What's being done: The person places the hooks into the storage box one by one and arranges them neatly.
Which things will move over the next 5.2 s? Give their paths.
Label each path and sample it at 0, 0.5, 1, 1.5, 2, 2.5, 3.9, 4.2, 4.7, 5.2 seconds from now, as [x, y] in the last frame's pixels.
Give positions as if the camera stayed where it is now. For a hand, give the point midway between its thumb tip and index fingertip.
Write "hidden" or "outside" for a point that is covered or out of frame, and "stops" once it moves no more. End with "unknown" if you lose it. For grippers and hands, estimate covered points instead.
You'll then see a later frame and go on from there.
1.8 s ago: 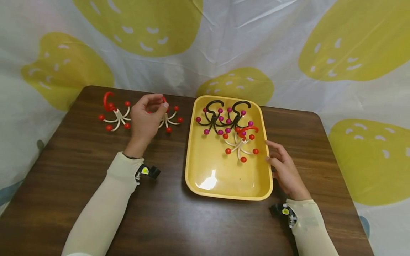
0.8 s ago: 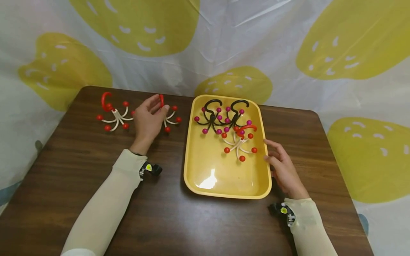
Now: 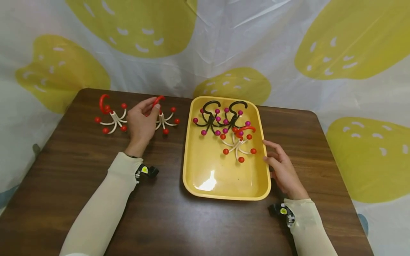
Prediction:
red and white multi-prong hook: [161, 117] [161, 118] [162, 117] [166, 115] [176, 116] [189, 124] [212, 140] [211, 142] stops
left hand: [163, 102] [162, 102] [161, 99] [164, 95] [174, 95] [189, 102] [215, 123] [214, 124] [213, 127] [213, 129]

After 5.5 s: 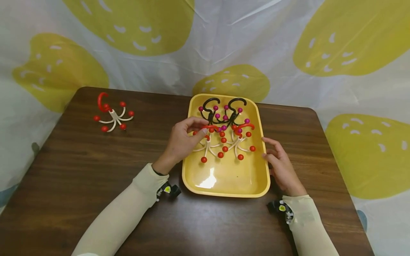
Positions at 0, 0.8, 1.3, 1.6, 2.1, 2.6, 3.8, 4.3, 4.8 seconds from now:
left hand: [210, 127] [203, 122] [190, 117] [176, 112] [147, 106] [123, 106] [111, 102] stops

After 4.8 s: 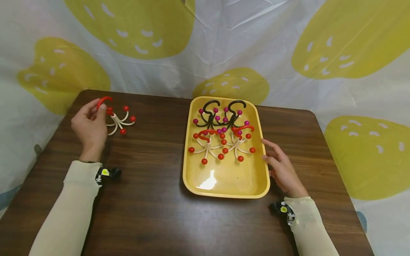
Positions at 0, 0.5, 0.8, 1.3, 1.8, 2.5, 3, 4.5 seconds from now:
red and white multi-prong hook: [115, 117] [117, 116] [120, 115] [129, 117] [143, 122] [164, 131] [178, 143] [226, 163]
left hand: [110, 104] [112, 100] [114, 97] [125, 96] [143, 100] [165, 110] [181, 121] [234, 146]

